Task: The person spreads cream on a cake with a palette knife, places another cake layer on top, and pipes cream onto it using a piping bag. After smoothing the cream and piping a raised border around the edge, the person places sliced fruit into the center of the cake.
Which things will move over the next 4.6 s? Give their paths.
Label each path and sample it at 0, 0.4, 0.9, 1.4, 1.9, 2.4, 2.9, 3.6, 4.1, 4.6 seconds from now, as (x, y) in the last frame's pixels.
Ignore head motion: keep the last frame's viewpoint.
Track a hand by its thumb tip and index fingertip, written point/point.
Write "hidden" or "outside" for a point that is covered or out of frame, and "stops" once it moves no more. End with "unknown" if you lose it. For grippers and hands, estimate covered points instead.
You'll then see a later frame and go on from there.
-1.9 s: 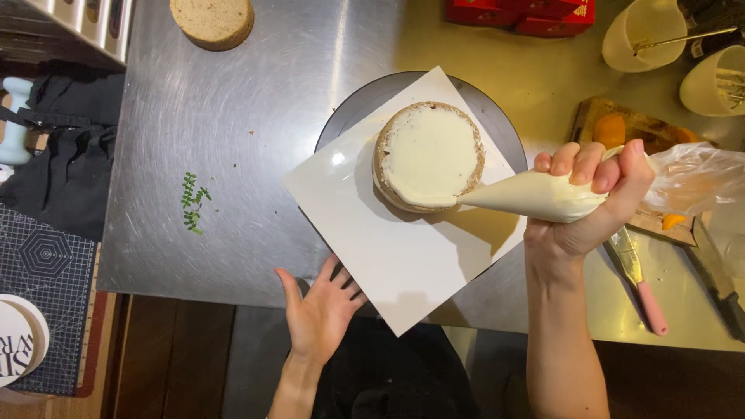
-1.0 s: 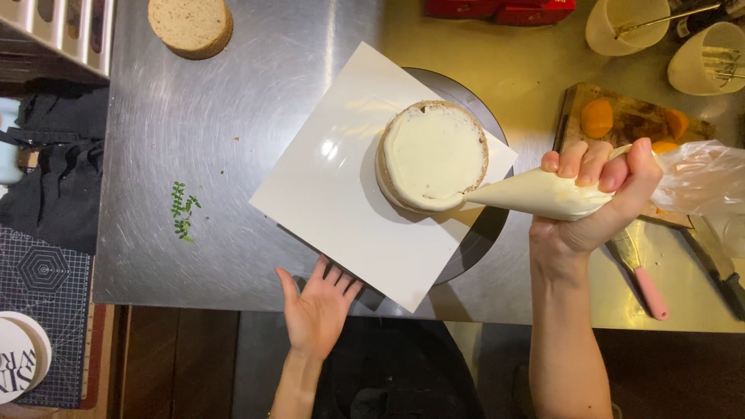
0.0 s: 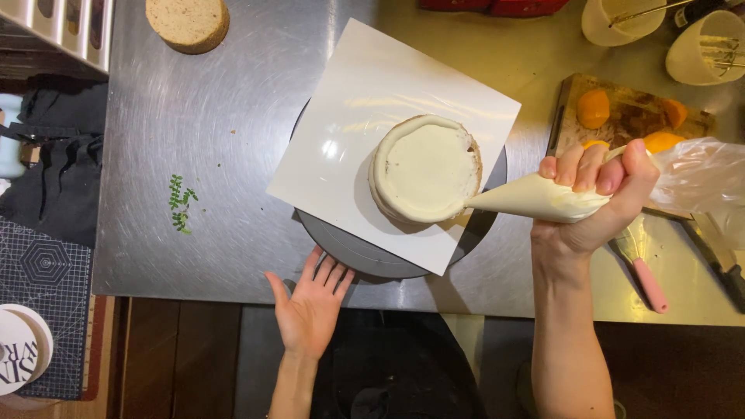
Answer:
piping bag of cream: (549, 198) (546, 197) (542, 191) (543, 215) (520, 213) (539, 195) (535, 164) outside (487, 374) (519, 317)
layered cream cake: (424, 168) (418, 175) (410, 178) (403, 177) (403, 176) (405, 178) (403, 184) (445, 174) stops
white square cake board: (397, 151) (409, 146) (419, 156) (421, 163) (418, 161) (423, 166) (426, 181) (464, 182) stops
steel fridge door: hidden hidden hidden hidden hidden hidden hidden hidden (471, 292) (396, 314)
right hand: (644, 148)/(607, 199) (641, 145)/(604, 198) (636, 137)/(599, 193) (656, 177)/(593, 222) (616, 164)/(568, 218) (648, 145)/(595, 197) (645, 114)/(591, 164) outside/(671, 397) (513, 289)/(518, 275) (467, 320)/(467, 302)

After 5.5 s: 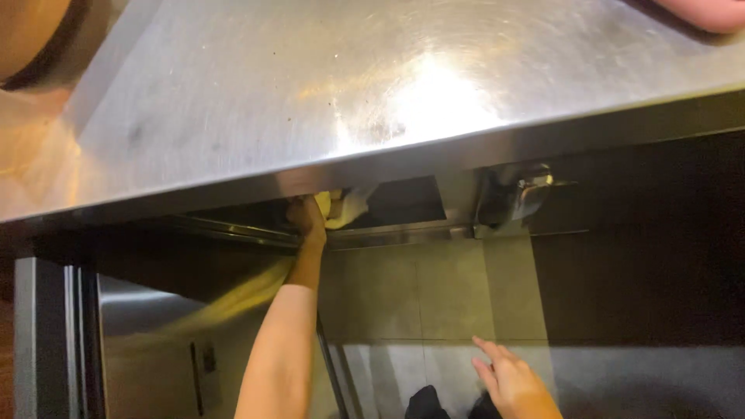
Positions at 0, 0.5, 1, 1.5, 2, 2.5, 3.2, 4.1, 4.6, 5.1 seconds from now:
steel fridge door: (151, 343) (151, 343) (166, 327) (328, 281) hidden hidden hidden hidden hidden hidden
left hand: (307, 187)/(298, 182) (295, 238)/(280, 227) (175, 411)/(112, 413) (333, 254)/(265, 284) (180, 410)/(222, 389) outside/(63, 165) outside outside outside outside
right hand: (476, 361)/(477, 337) (477, 369)/(480, 341) (641, 393)/(608, 320) (599, 89)/(607, 26) outside outside unknown

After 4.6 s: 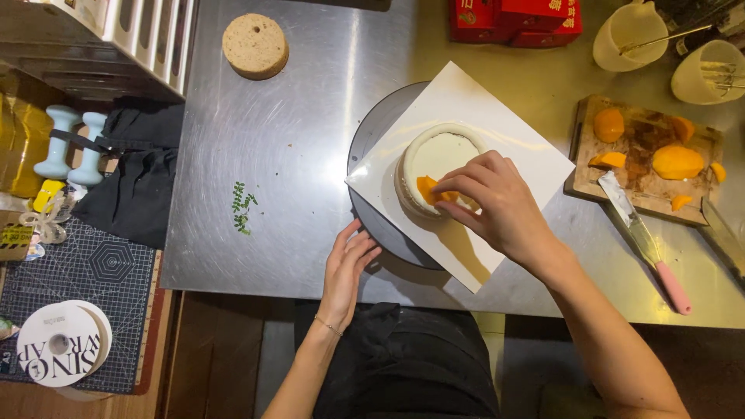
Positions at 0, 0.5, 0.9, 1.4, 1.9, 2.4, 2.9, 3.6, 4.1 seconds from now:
layered cream cake: (443, 170) (443, 170) (443, 170) (412, 187) (434, 179) stops
white square cake board: (461, 175) (461, 175) (461, 175) (432, 204) (451, 197) stops
round gray cake turntable: (439, 176) (439, 176) (439, 176) (410, 192) (432, 187) stops
short mango slice: (431, 190) (431, 193) (443, 195) (410, 189) stops
curved mango slice: (683, 128) (683, 128) (683, 128) (683, 128) (660, 131) (655, 125) (669, 119) (490, 218) (446, 220)
left hand: (360, 241)/(363, 219) (360, 239)/(366, 219) (361, 236)/(370, 218) (297, 224)/(302, 207) unknown
right hand: (441, 209)/(438, 191) (440, 211)/(440, 196) (451, 216)/(452, 199) (688, 185)/(701, 172) (668, 137)/(655, 122) (658, 129)/(658, 114) (680, 116)/(665, 112) (513, 220)/(501, 197) (471, 224)/(464, 215)

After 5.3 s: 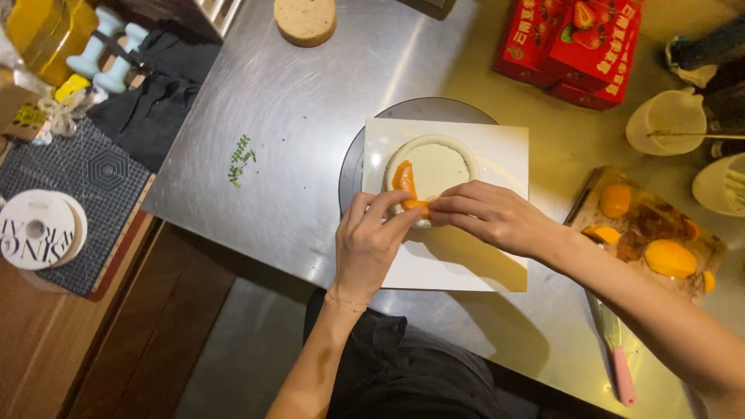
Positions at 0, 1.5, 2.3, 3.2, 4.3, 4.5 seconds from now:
curved mango slice: (417, 208) (447, 191) stops
wide mango slice: (616, 200) (620, 202) (617, 237) (494, 186) (486, 177) (486, 177)
left hand: (411, 222)/(419, 206) (586, 307)/(599, 282) (607, 263)/(601, 236) (474, 207)/(478, 186) (569, 271)/(586, 252) (611, 287)/(631, 273)
right hand: (456, 228)/(430, 210) (613, 215)/(633, 193) (620, 244)/(632, 215) (490, 194)/(504, 166) (662, 239)/(682, 221) (622, 220)/(649, 198)

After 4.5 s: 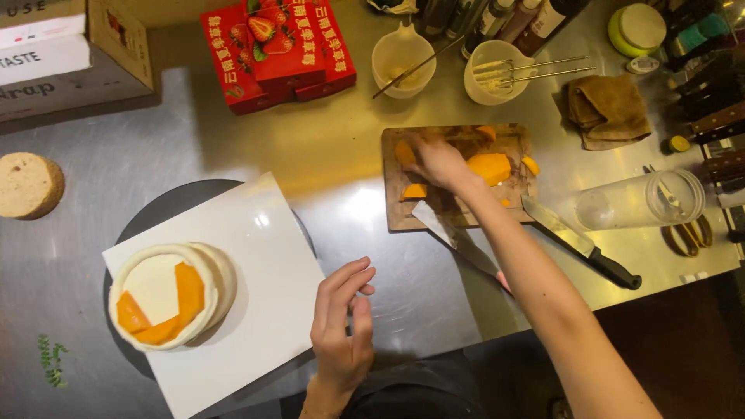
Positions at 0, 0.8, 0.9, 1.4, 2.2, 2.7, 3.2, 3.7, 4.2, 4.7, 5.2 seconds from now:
flat mango slice: (404, 152) (404, 152) (404, 152) (412, 157) (328, 142) (111, 263) (126, 266) (132, 259) (139, 261) (140, 268) (140, 268)
left hand: (359, 296)/(365, 271) (387, 282)/(386, 263) (375, 275)/(373, 255) (333, 326)/(328, 304) (139, 315)/(115, 300) (138, 267)/(115, 249) (143, 260)/(134, 254) (149, 259)/(137, 256) (64, 286)/(38, 268) (345, 313)/(339, 275) (465, 186)/(457, 146)
right hand: (409, 168)/(413, 136) (449, 185)/(450, 147) (427, 179)/(429, 145) (413, 165)/(412, 140) (363, 147)/(361, 125) (173, 244)/(168, 223) (168, 244)/(164, 233) (183, 247)/(174, 238) (175, 248)/(165, 239) (429, 175)/(423, 159) (480, 180)/(485, 142)

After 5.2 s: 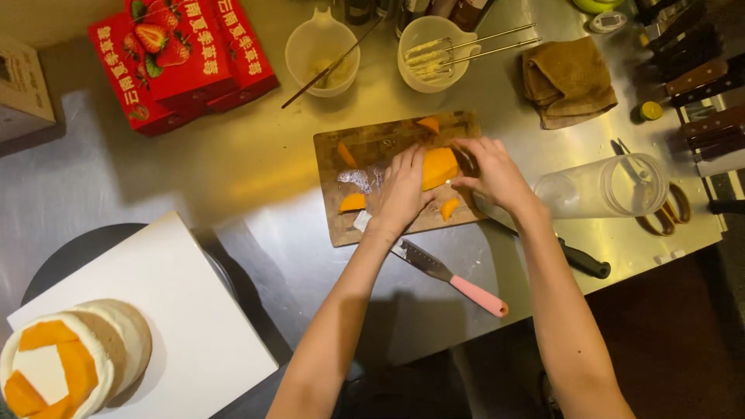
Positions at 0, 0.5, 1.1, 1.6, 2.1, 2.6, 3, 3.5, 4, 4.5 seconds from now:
long mango slice: hidden (439, 172) (434, 183) (429, 194) (305, 309) outside (62, 399) (86, 346) (85, 349) (53, 358)
tapered mango slice: hidden (431, 176) (414, 177) (427, 205) (304, 315) outside outside outside outside outside
left hand: (436, 192)/(424, 149) (436, 194)/(432, 156) (421, 188)/(415, 165) (417, 195)/(425, 193) (291, 306)/(313, 281) outside outside outside outside outside
right hand: (454, 184)/(456, 141) (445, 179)/(441, 150) (431, 198)/(436, 171) (426, 202)/(428, 179) (304, 337)/(284, 299) outside (61, 398)/(53, 368) (82, 352)/(86, 339) (87, 363)/(84, 356) (50, 361)/(51, 351)

